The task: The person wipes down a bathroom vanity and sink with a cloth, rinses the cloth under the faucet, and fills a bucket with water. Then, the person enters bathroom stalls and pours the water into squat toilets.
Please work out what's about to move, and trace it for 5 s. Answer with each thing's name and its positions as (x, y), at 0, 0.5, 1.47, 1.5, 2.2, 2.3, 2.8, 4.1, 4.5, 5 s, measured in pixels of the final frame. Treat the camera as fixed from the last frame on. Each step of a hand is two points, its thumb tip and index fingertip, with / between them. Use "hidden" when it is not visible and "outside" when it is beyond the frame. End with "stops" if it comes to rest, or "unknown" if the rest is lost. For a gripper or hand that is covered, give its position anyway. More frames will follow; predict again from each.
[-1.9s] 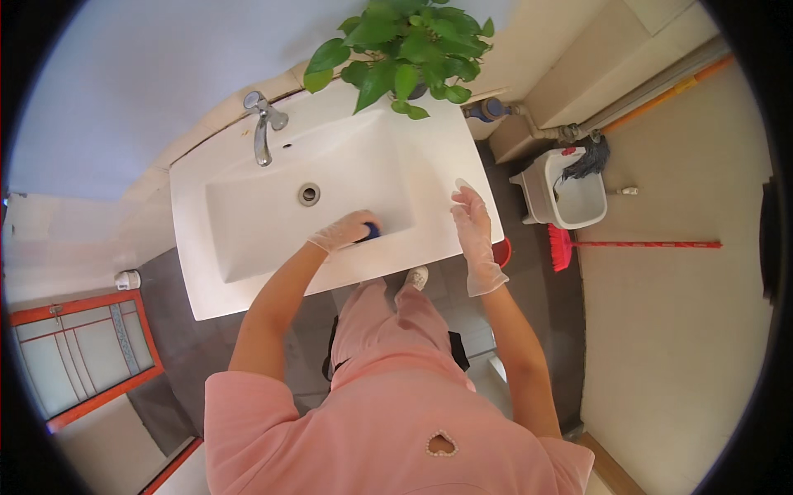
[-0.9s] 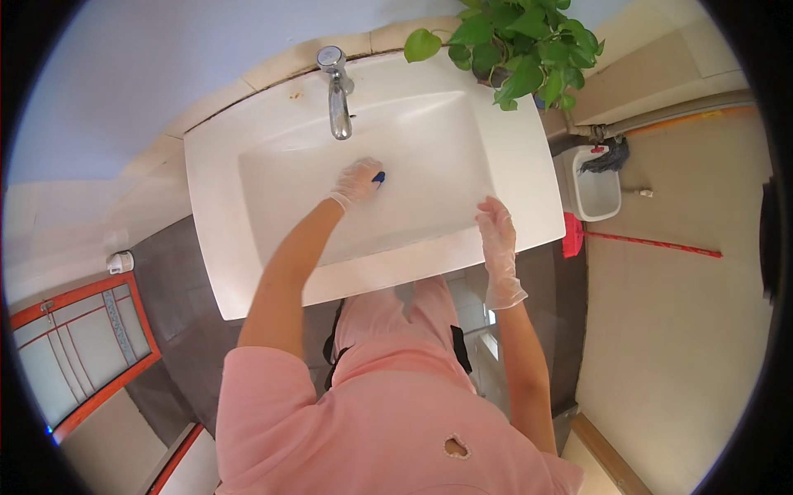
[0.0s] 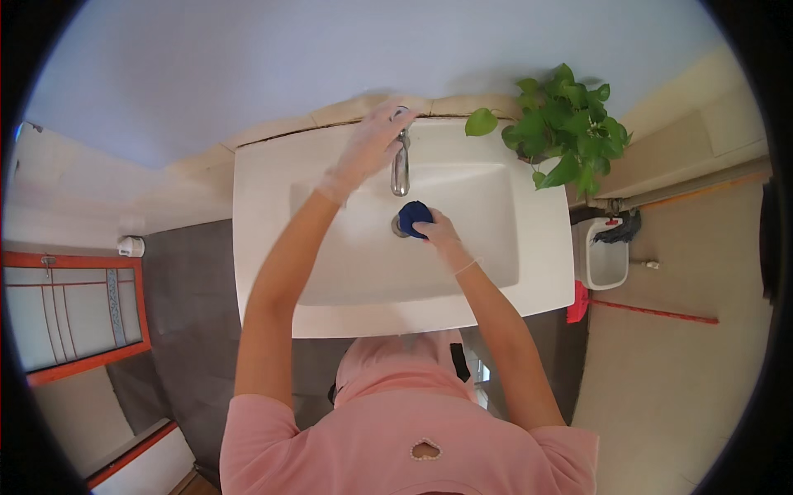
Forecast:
blue cleaning cloth: (415, 219) (409, 213) (401, 215) (401, 215) (418, 219) (414, 216) (405, 215) (399, 222) (393, 206) (429, 199)
left hand: (397, 137)/(406, 107) (418, 124)/(400, 117) (386, 221)/(387, 209) (384, 225)/(384, 215) (396, 203)/(398, 197) (400, 193)/(403, 190) (399, 212)/(399, 197) (395, 206)/(396, 205) (340, 217)/(337, 218) (409, 218)/(401, 206)
right hand: (415, 226)/(419, 211) (406, 216)/(409, 199) (420, 187)/(416, 188) (420, 186)/(414, 187) (433, 180)/(431, 179) (429, 184)/(428, 180) (420, 187)/(415, 188) (409, 199)/(406, 202) (461, 185)/(449, 185) (462, 179)/(451, 179)

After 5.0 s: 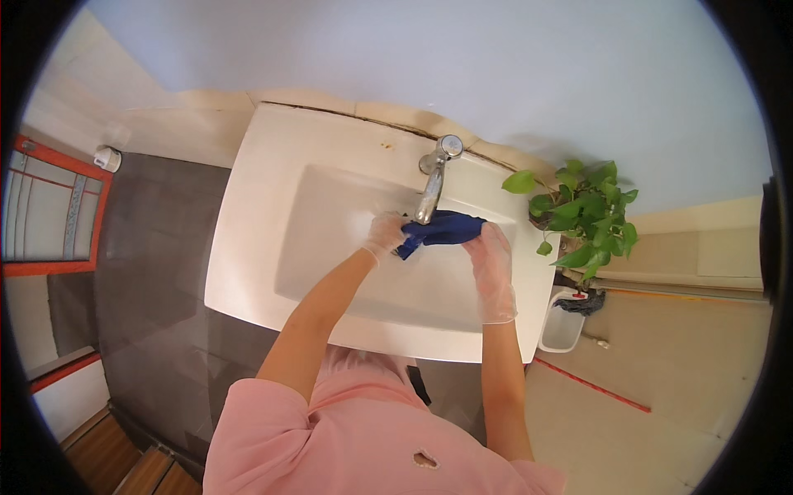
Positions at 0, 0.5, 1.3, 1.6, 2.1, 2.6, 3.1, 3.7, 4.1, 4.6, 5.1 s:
blue cleaning cloth: (440, 229) (420, 230) (405, 219) (412, 229) (422, 234) (401, 248) (443, 232) (427, 231) (379, 230) (348, 274) (465, 243)
left hand: (409, 237)/(404, 222) (423, 217)/(422, 203) (367, 227)/(364, 213) (411, 236)/(414, 210) (418, 234)/(419, 213) (389, 253)/(407, 239) (392, 234)/(396, 230) (394, 220)/(395, 214) (390, 213)/(389, 208) (351, 265)/(343, 270) (364, 284)/(356, 287)
right hand: (485, 227)/(473, 221) (434, 216)/(419, 215) (440, 215)/(449, 208) (424, 217)/(424, 206) (439, 242)/(433, 244) (422, 227)/(399, 232) (435, 231)/(430, 229) (422, 229)/(415, 226) (364, 230)/(367, 233) (345, 288)/(347, 287) (450, 250)/(452, 254)

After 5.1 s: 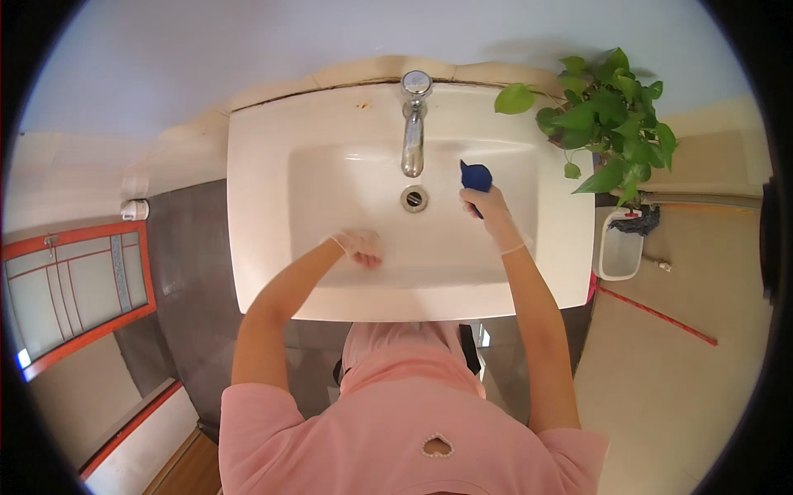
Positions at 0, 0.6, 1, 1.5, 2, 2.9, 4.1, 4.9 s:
blue cleaning cloth: (476, 182) (425, 174) (398, 169) (427, 191) (440, 213) hidden (426, 215) hidden
left hand: (386, 251)/(379, 257) (386, 163)/(398, 160) (394, 127)/(381, 116) (422, 91)/(413, 81) (404, 186)/(429, 165) (407, 220)/(409, 214) (399, 237)/(404, 205) (415, 223)/(412, 221)
right hand: (461, 193)/(465, 198) (414, 188)/(413, 182) (393, 189)/(392, 176) (417, 208)/(420, 205) (429, 219)/(426, 219) (401, 226)/(407, 219) (421, 238)/(426, 237) (410, 227)/(421, 215)

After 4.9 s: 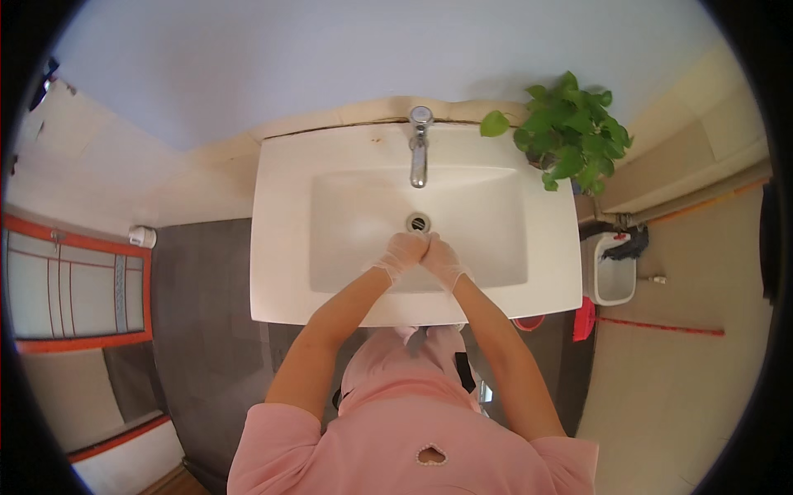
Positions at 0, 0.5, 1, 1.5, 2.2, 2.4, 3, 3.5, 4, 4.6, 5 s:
blue cleaning cloth: hidden hidden (426, 244) (475, 240) (609, 369) (613, 380) (583, 349) (590, 349) (592, 354) (589, 349) (583, 348)
left hand: (422, 245)/(419, 244) (414, 262)/(412, 258) (405, 245)/(411, 232) (433, 267)/(433, 254) (591, 373)/(602, 351) (617, 383)/(621, 374) (594, 368)/(593, 360) (601, 370)/(601, 364) (596, 363)/(595, 358) (566, 364)/(567, 358) (544, 360)/(548, 351)
right hand: (417, 249)/(426, 240) (411, 265)/(421, 256) (422, 249)/(422, 254) (494, 237)/(484, 224) (630, 370)/(636, 362) (620, 384)/(625, 375) (602, 372)/(605, 364) (603, 365)/(601, 360) (612, 360)/(609, 357) (637, 346)/(635, 342) (646, 329)/(645, 325)

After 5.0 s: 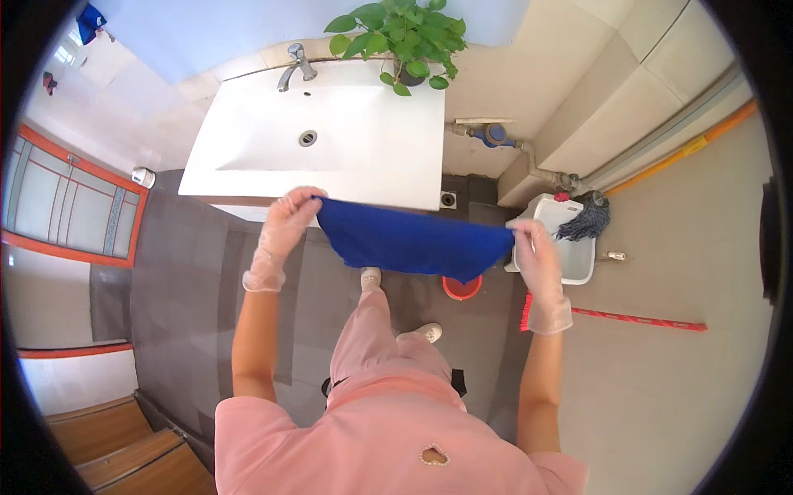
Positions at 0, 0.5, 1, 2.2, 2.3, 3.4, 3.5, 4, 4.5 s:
blue cleaning cloth: (415, 241) (376, 188) (382, 199) (231, 196) (225, 193) (203, 160) (203, 160) (203, 160) hidden
left hand: (317, 203)/(325, 197) (301, 188)/(306, 181) (324, 181)/(319, 173) (206, 201)/(210, 194) (197, 196)/(201, 190) (276, 159)/(275, 132) (327, 176)/(336, 142) (398, 211)/(426, 177) (394, 200)/(413, 172)
right hand: (517, 233)/(514, 225) (444, 198)/(439, 192) (435, 185)/(441, 171) (234, 180)/(238, 174) (226, 177)/(231, 171) (430, 348)/(440, 352) (429, 351)/(437, 356) (440, 332)/(438, 331) (425, 299)/(422, 299)

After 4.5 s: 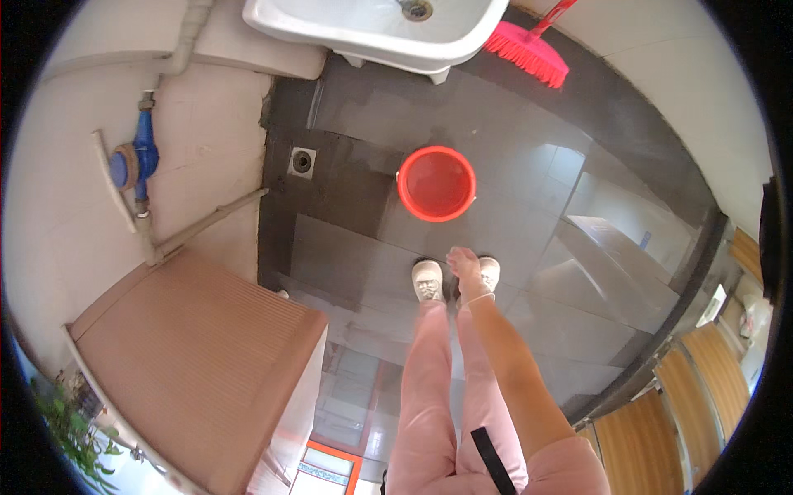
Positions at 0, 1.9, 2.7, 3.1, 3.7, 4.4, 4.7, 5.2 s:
small red bucket: (436, 183) (579, 420) (672, 458) (703, 432) (730, 383) (726, 325) (720, 313) (716, 309)
left hand: (238, 480)/(189, 473) (199, 427)/(146, 422) unknown
right hand: (450, 250)/(449, 250) (555, 444)/(561, 427) (653, 472)/(655, 465) (690, 443)/(689, 438) (724, 393)/(722, 391) (725, 335)/(723, 333) (721, 323)/(718, 320) (716, 318)/(713, 317)

